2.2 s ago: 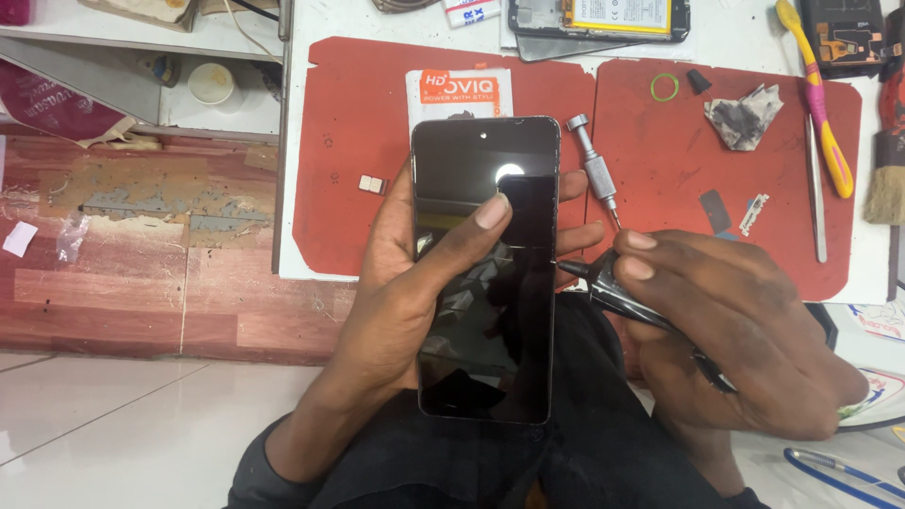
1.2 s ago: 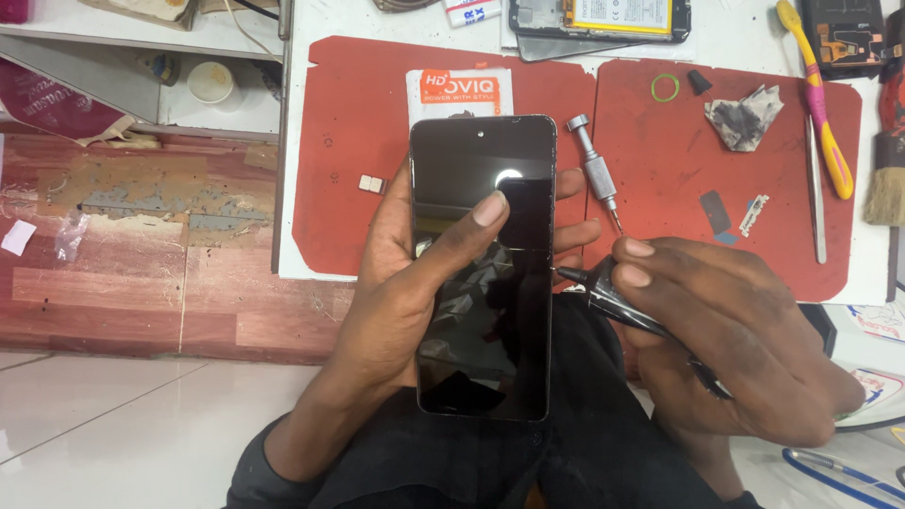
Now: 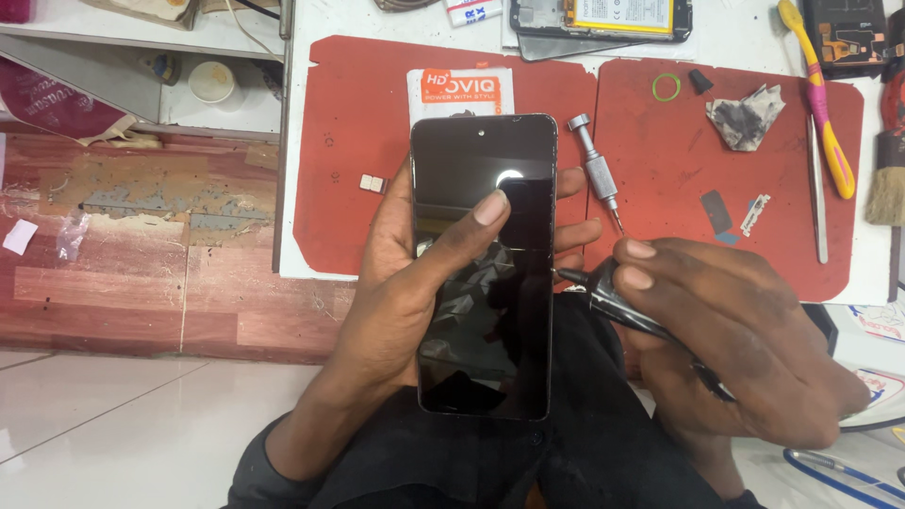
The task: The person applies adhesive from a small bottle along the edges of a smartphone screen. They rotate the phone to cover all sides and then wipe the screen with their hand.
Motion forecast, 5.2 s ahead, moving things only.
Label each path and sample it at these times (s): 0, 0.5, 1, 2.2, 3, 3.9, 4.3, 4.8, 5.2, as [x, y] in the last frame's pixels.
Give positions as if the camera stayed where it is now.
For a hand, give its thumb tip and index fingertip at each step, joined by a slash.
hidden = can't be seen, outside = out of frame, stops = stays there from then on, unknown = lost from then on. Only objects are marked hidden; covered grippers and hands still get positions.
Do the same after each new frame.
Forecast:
right hand: [609, 308]/[636, 266] [612, 310]/[645, 263] [620, 316]/[643, 273] [627, 330]/[643, 283] [614, 337]/[635, 286] [614, 323]/[635, 273] [616, 344]/[640, 292] [618, 348]/[637, 297] [611, 336]/[631, 286]

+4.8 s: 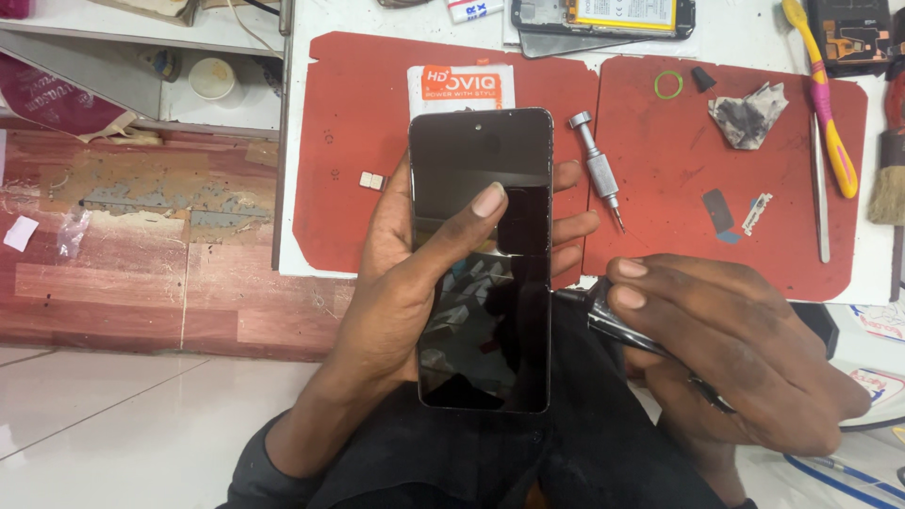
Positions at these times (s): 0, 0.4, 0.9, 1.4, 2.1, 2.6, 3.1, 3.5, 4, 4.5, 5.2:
black adhesive tube: [645, 335] [645, 334] [644, 343] [643, 349] [643, 347] [642, 351] [642, 348] [640, 350] [638, 357] stops
right hand: [619, 347]/[638, 296] [611, 334]/[632, 284] [612, 357]/[629, 305] [602, 355]/[621, 296] [605, 358]/[626, 308] [605, 361]/[627, 307] [602, 350]/[627, 303] [596, 346]/[624, 297] [603, 362]/[623, 313] [602, 365]/[618, 321] [606, 363]/[627, 314]

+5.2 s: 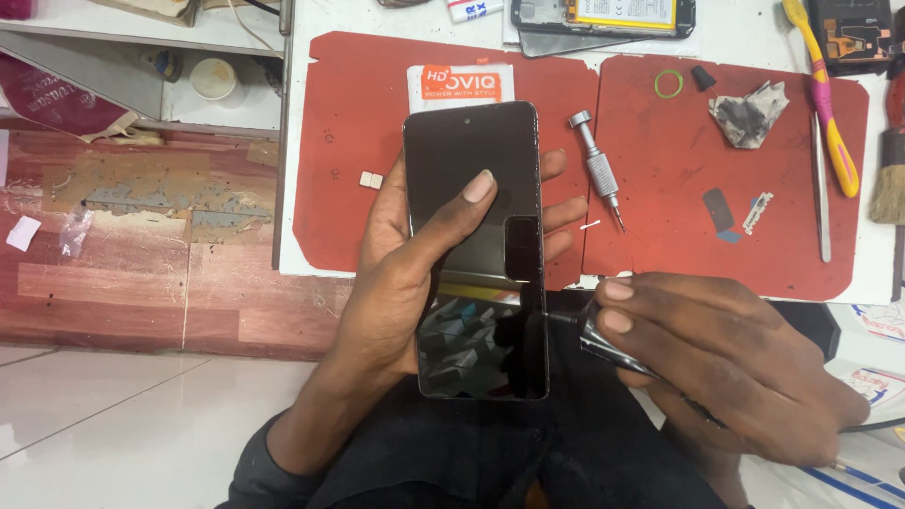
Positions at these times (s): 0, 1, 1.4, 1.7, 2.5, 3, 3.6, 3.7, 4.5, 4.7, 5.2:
black smartphone: [477, 250] [458, 233] [459, 233] [462, 234] [457, 232] stops
black adhesive tube: [636, 356] [644, 335] [631, 328] [632, 336] [621, 337] [626, 333] [620, 341] [620, 342] [631, 342] [633, 346] [619, 342]
left hand: [480, 178]/[500, 129] [447, 157]/[470, 113] [449, 159]/[471, 112] [451, 164]/[465, 115] [449, 159]/[463, 111] [443, 169]/[432, 105] [440, 168]/[430, 107] [444, 159]/[442, 108] [437, 158]/[433, 109] [440, 158]/[440, 111] [441, 159]/[441, 113]
right hand: [605, 362]/[626, 313] [609, 331]/[636, 276] [605, 340]/[626, 292] [575, 325]/[590, 266] [603, 335]/[608, 291] [597, 325]/[616, 280] [598, 337]/[604, 291] [597, 337]/[606, 291] [613, 331]/[624, 306] [603, 335]/[620, 295] [598, 340]/[608, 293]

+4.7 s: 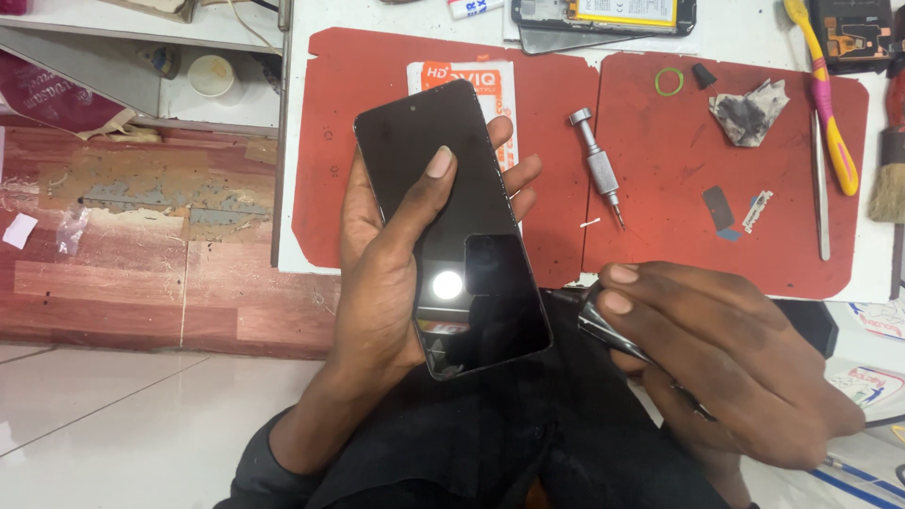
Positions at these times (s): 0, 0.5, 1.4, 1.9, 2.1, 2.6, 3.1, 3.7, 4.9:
black smartphone: [452, 229] [454, 229] [452, 228] [451, 228] [453, 229] [452, 227] [454, 228] [441, 204] [429, 168]
black adhesive tube: [633, 344] [619, 340] [618, 344] [619, 346] [620, 348] [622, 350] [623, 351] [663, 351] [723, 309]
left hand: [441, 154]/[441, 108] [442, 156]/[442, 109] [442, 155]/[442, 108] [440, 153]/[437, 108] [444, 154]/[444, 107] [440, 154]/[438, 104] [442, 156]/[440, 106] [415, 138]/[418, 81] [500, 229]/[456, 149]
right hand: [604, 332]/[621, 292] [598, 338]/[609, 291] [592, 344]/[600, 294] [597, 345]/[601, 297] [599, 347]/[603, 300] [593, 349]/[595, 298] [598, 350]/[604, 302] [594, 284]/[607, 238] [720, 276]/[729, 251]

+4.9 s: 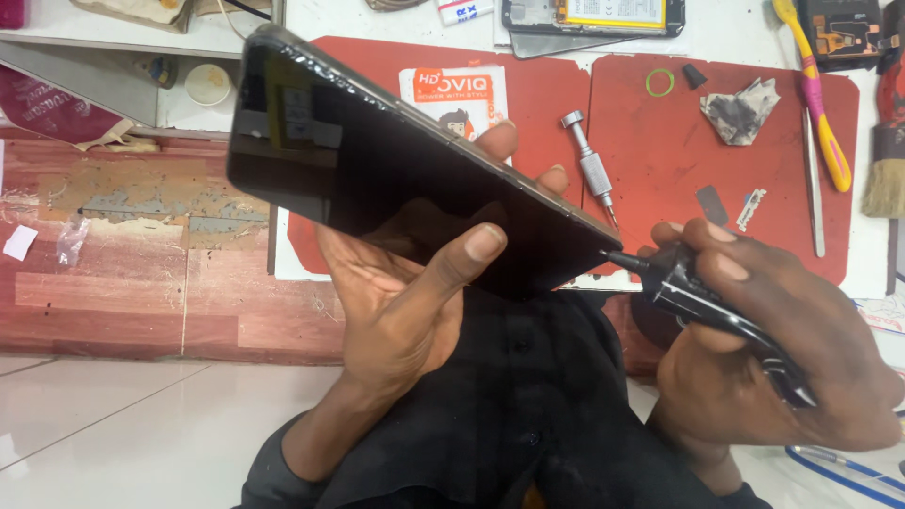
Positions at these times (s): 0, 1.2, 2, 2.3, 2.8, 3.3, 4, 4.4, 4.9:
black adhesive tube: [715, 310] [688, 301] [676, 292] [747, 293] [703, 289] [694, 287] [688, 289] stops
left hand: [492, 234]/[446, 156] [494, 235]/[434, 154] [497, 230]/[449, 160] [482, 222]/[429, 144] [472, 209]/[422, 148] [477, 216]/[422, 154] [482, 220]/[415, 146] [482, 222]/[425, 151] [489, 223]/[427, 152]
right hand: [711, 276]/[720, 252] [693, 261]/[691, 248] [690, 269]/[690, 246] [737, 278]/[742, 252] [699, 291]/[713, 249] [690, 261]/[705, 241] [684, 268]/[699, 250] [684, 255]/[691, 245] [684, 267]/[690, 245]

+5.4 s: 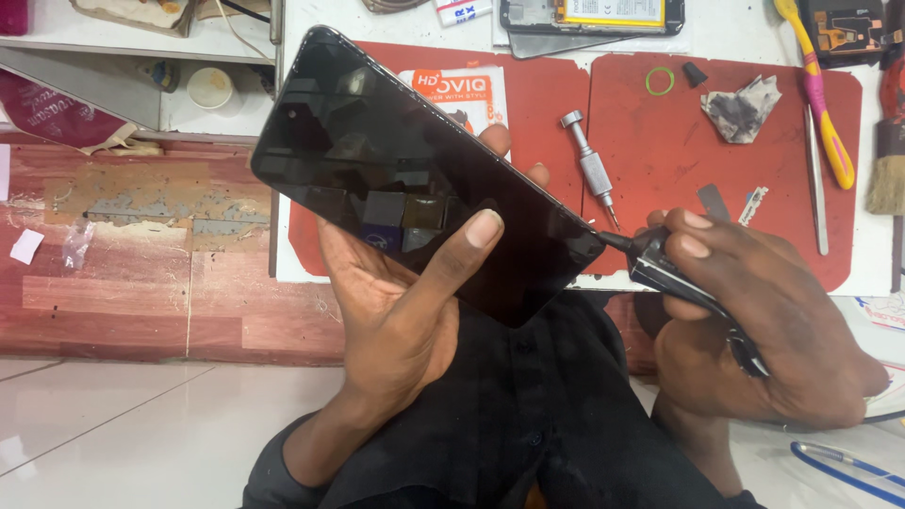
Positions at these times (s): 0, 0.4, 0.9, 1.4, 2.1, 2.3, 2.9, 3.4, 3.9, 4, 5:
black smartphone: [430, 181] [431, 180] [429, 181] [411, 182] [415, 187] [412, 184] [486, 160] [525, 234] [538, 221] [527, 212] [525, 243]
black adhesive tube: [682, 284] [673, 279] [676, 279] [683, 284] [648, 267] [692, 253] [599, 218] [612, 250] [733, 155] [710, 152] [805, 219]
left hand: [489, 223]/[425, 148] [487, 227]/[422, 143] [486, 225]/[427, 152] [447, 202]/[363, 113] [447, 191]/[382, 117] [443, 202]/[365, 113] [392, 218]/[357, 123] [501, 299]/[514, 158] [525, 256]/[507, 134] [518, 239]/[493, 123] [544, 282]/[481, 150]
right hand: [677, 219]/[689, 201] [670, 260]/[682, 246] [684, 261]/[681, 240] [677, 253]/[689, 240] [650, 238]/[656, 225] [663, 246]/[660, 221] [621, 212]/[582, 196] [616, 265]/[592, 256] [744, 161]/[735, 131] [720, 158]/[706, 137] [801, 236]/[814, 167]

